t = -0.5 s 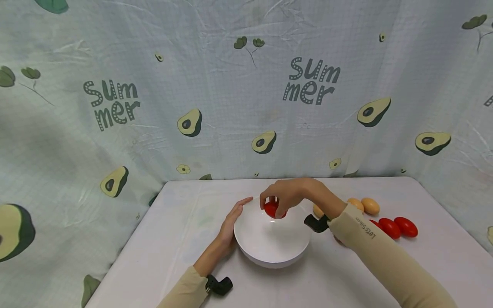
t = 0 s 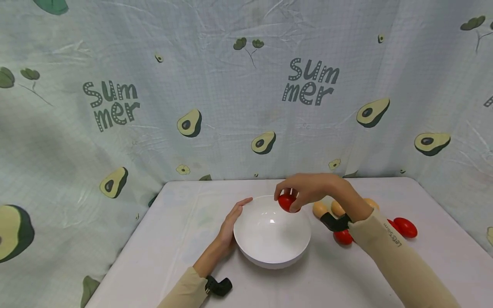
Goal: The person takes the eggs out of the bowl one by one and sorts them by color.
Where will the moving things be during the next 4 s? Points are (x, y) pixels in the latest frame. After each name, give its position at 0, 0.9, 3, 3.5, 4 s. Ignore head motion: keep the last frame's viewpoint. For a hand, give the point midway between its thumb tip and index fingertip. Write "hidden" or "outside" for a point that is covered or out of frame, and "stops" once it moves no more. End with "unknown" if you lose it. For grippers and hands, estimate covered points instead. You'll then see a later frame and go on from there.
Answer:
red egg: (288, 203) (334, 204) hidden (418, 221) (419, 221)
right hand: (280, 207) (323, 207) unknown

